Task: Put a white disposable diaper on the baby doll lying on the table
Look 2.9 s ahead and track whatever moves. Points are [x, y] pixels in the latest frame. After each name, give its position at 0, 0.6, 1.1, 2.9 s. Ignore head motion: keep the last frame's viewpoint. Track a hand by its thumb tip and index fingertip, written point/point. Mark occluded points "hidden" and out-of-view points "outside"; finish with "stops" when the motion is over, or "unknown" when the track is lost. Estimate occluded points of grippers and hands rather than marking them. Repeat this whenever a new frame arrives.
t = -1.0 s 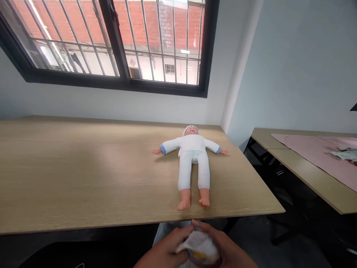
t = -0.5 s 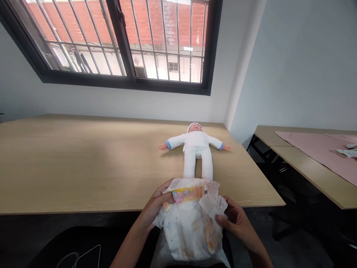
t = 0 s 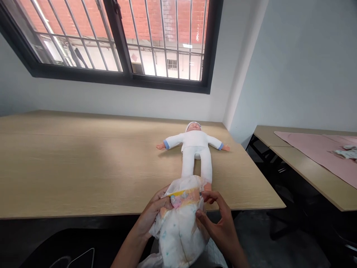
white disposable diaper: [183, 221] [181, 216] [197, 233] hidden
left hand: [175, 207]/[181, 190] [167, 202]/[175, 185] [185, 233]/[190, 208] [181, 175]/[196, 184]
right hand: [200, 212]/[204, 197] [234, 206]/[234, 200] [206, 243]/[200, 217] unknown

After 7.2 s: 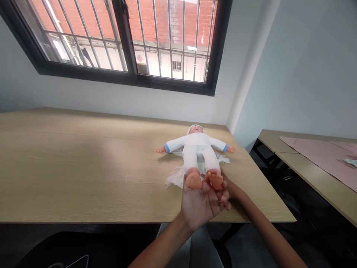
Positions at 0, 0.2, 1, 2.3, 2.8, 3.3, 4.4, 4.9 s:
white disposable diaper: hidden [200, 169] [197, 173] [199, 177] [205, 167] [202, 151] stops
left hand: [196, 168]/[215, 176] [194, 178]/[209, 188] [182, 197]/[203, 193] unknown

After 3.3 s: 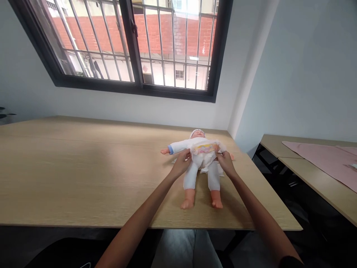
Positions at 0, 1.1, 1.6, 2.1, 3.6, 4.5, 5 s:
white disposable diaper: [204, 156] [202, 158] [202, 157] [205, 161] [197, 157] stops
left hand: [196, 156]/[197, 156] [190, 151]/[191, 152] [188, 151]/[186, 154] [212, 150]/[211, 151] [216, 155]/[216, 157] [222, 159]/[219, 157] [220, 156]/[218, 156]
right hand: [215, 149]/[212, 150] [215, 154]/[214, 154] [214, 154]/[214, 154] [212, 151]/[210, 150] [223, 160]/[223, 158] [225, 156]/[225, 158] [225, 156]/[224, 156]

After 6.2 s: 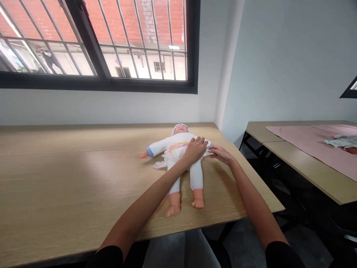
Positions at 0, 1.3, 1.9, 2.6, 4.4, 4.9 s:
left hand: [206, 147]/[206, 147] [208, 160]/[209, 154] [210, 161]/[210, 151] [209, 163]/[202, 148] unknown
right hand: [209, 151]/[208, 149] [199, 142]/[198, 138] [190, 144]/[187, 140] [178, 138]/[182, 136] [178, 146]/[178, 146] [162, 160]/[163, 162]

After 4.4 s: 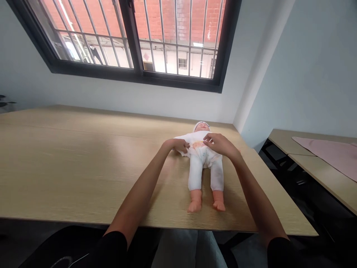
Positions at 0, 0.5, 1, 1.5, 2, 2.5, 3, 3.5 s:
right hand: [204, 142]/[203, 143] [185, 153]/[186, 155] [189, 149]/[190, 147] [188, 150]/[189, 145] [201, 152]/[200, 140] [201, 153]/[199, 143] [225, 140]/[223, 142] [241, 147]/[240, 145]

